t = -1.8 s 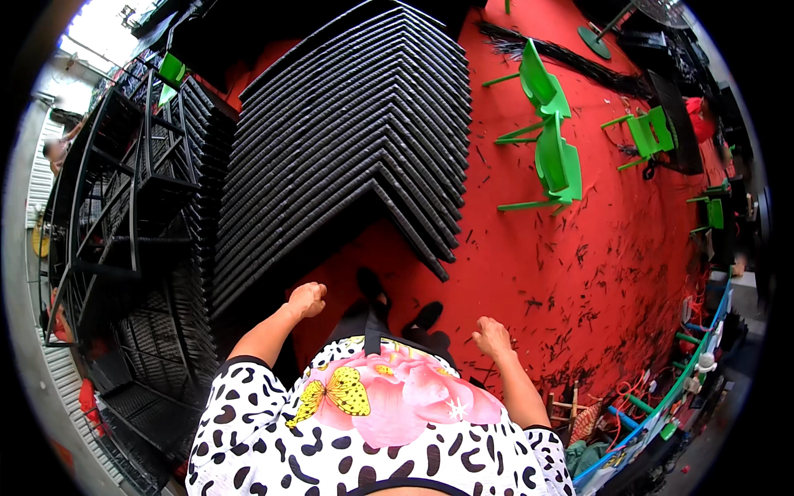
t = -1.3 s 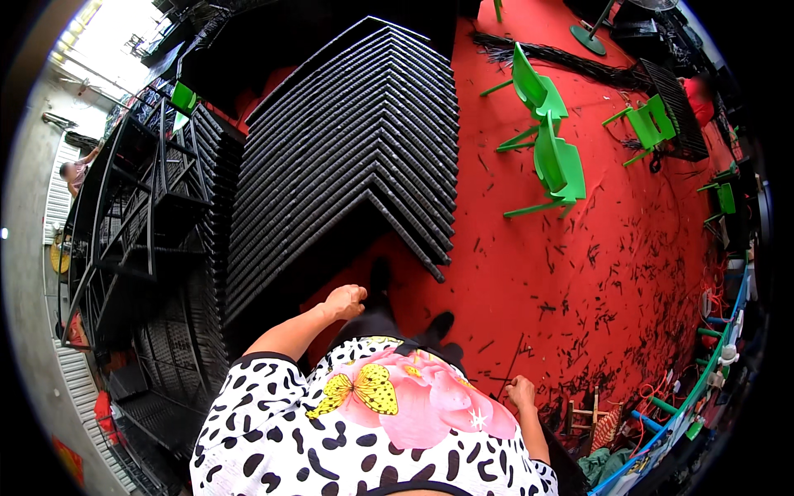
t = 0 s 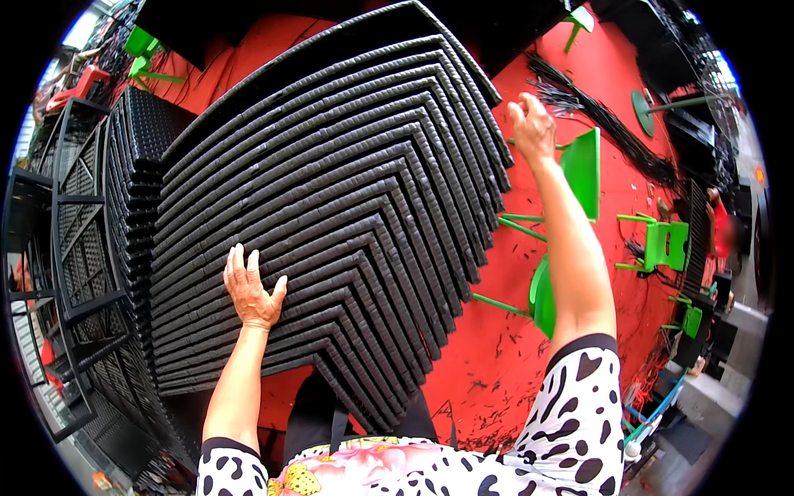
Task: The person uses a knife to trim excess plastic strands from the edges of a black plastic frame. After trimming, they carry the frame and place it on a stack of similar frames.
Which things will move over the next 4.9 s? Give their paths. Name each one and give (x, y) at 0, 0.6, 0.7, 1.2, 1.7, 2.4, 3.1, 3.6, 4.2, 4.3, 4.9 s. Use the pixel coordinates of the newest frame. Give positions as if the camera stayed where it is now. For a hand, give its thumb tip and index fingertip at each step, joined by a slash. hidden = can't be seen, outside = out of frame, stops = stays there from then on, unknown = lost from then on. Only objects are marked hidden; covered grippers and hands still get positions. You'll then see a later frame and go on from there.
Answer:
black woven L-shaped frame: (341, 25) (364, 45) (370, 52) (378, 47) (367, 48) hidden hidden hidden hidden hidden hidden
right hand: (509, 106)/(520, 98) (504, 132)/(505, 126) (508, 145)/(506, 136) (497, 150)/(511, 137) (509, 194)/(526, 181) (382, 414)/(384, 406) (361, 394)/(364, 387) (356, 337)/(362, 334) (351, 338)/(357, 336) (352, 341)/(357, 338) (353, 348)/(358, 347)

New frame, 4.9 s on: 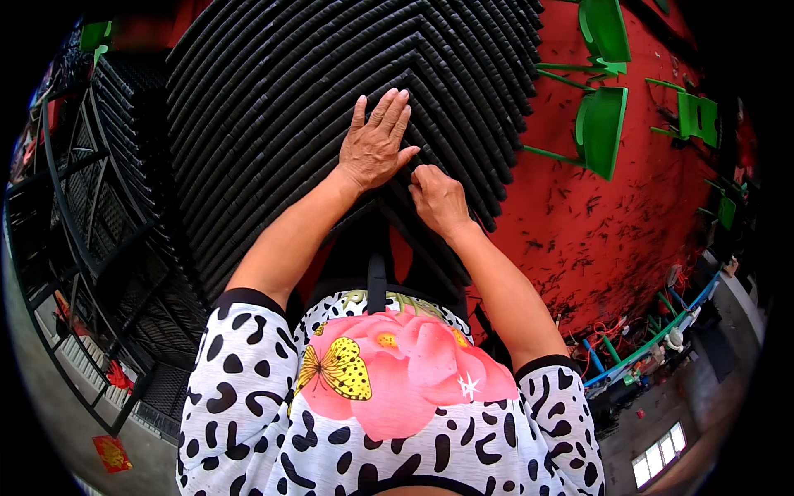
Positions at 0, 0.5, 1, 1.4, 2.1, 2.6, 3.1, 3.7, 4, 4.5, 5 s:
left hand: (411, 149)/(407, 107) (415, 151)/(408, 108) (416, 153)/(409, 108) (394, 88)/(407, 57) (403, 43)/(409, 7) (407, 40)/(407, 2) (420, 40)/(420, 4) (420, 45)/(420, 22) (421, 47)/(421, 24) (441, 11)/outside (440, 16)/outside
right hand: (413, 186)/(419, 181) (422, 97)/(424, 97) (415, 80)/(424, 79) (414, 82)/(424, 81) (413, 82)/(422, 81) (413, 82)/(422, 79) (413, 83)/(423, 79) (432, 45)/(439, 44) (435, 21)/(445, 19) (440, 20)/(446, 19) outside

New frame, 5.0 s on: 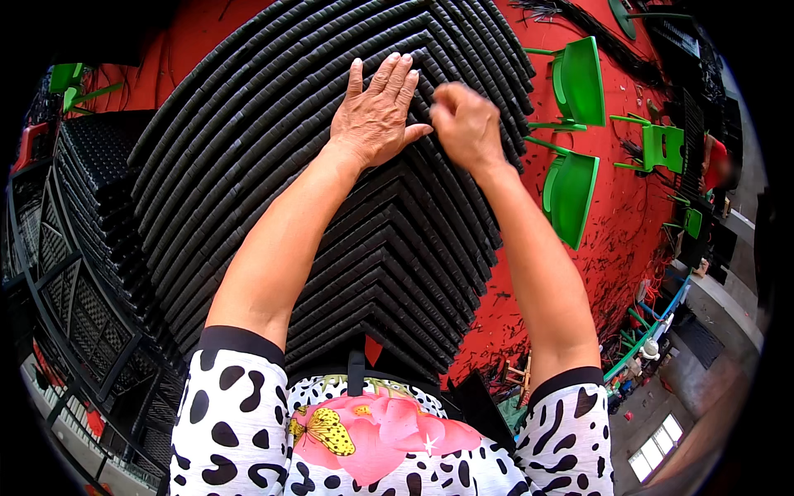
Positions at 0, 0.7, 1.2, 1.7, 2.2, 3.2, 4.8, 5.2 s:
left hand: (425, 124)/(411, 69) (423, 128)/(413, 71) (414, 49)/(415, 16) (430, 43)/(420, 0) (433, 34)/outside (391, 115)/(377, 67) (367, 366)/(360, 351) (336, 359)/(326, 345)
right hand: (435, 104)/(437, 95) (407, 72)/(436, 42) (406, 77)/(435, 44) (407, 78)/(435, 44) (404, 80)/(434, 44) (408, 72)/(436, 39) (477, 406)/(481, 397) (472, 405)/(477, 396)

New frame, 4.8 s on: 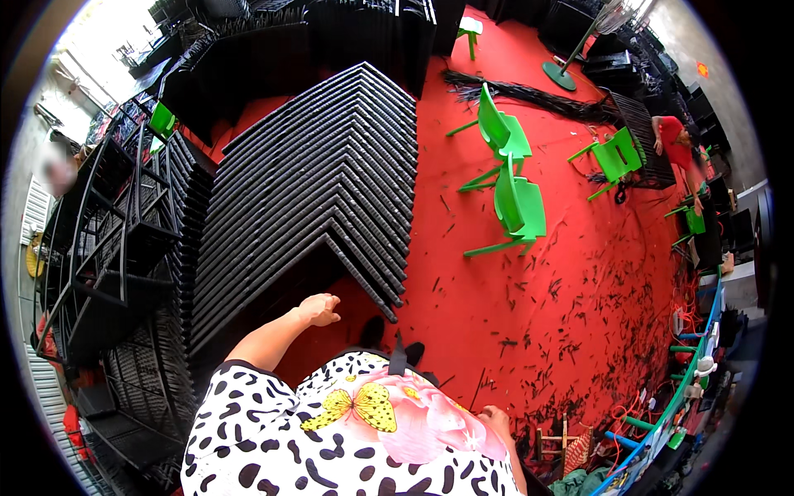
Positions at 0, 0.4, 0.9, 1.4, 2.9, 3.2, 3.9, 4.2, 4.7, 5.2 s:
left hand: (338, 318)/(335, 306) (315, 316)/(309, 308) (334, 314)/(329, 305) (336, 329)/(331, 319) (364, 346)/(357, 337) (366, 346)/(360, 338) (325, 272)/(319, 254) (317, 256)/(309, 227) (317, 260)/(317, 231) (315, 264)/(321, 232)
right hand: (479, 417)/(484, 409) (471, 412)/(477, 405) (470, 417)/(476, 412) (478, 412)/(484, 405) (495, 410)/(501, 403) (495, 410)/(499, 404) (482, 381)/(486, 371) (396, 307)/(397, 296) (355, 273)/(360, 264) (351, 278)/(359, 264)

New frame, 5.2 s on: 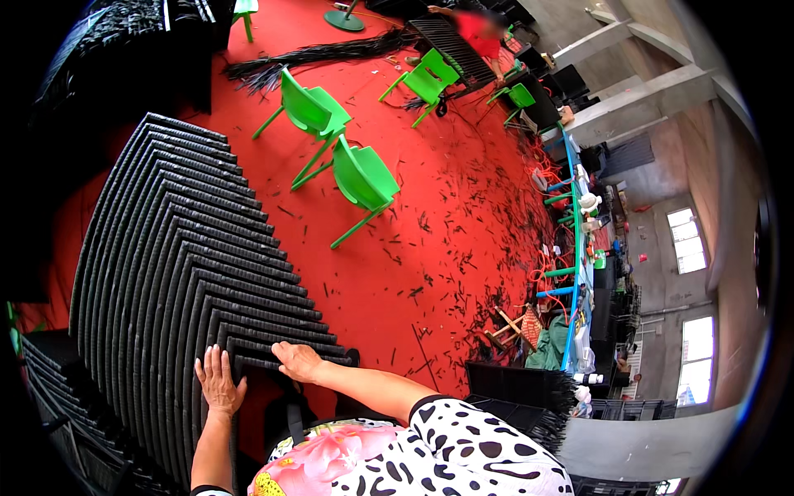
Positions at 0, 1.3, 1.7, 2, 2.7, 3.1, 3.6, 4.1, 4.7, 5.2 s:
left hand: (241, 381)/(223, 352) (179, 372)/(156, 365) unknown

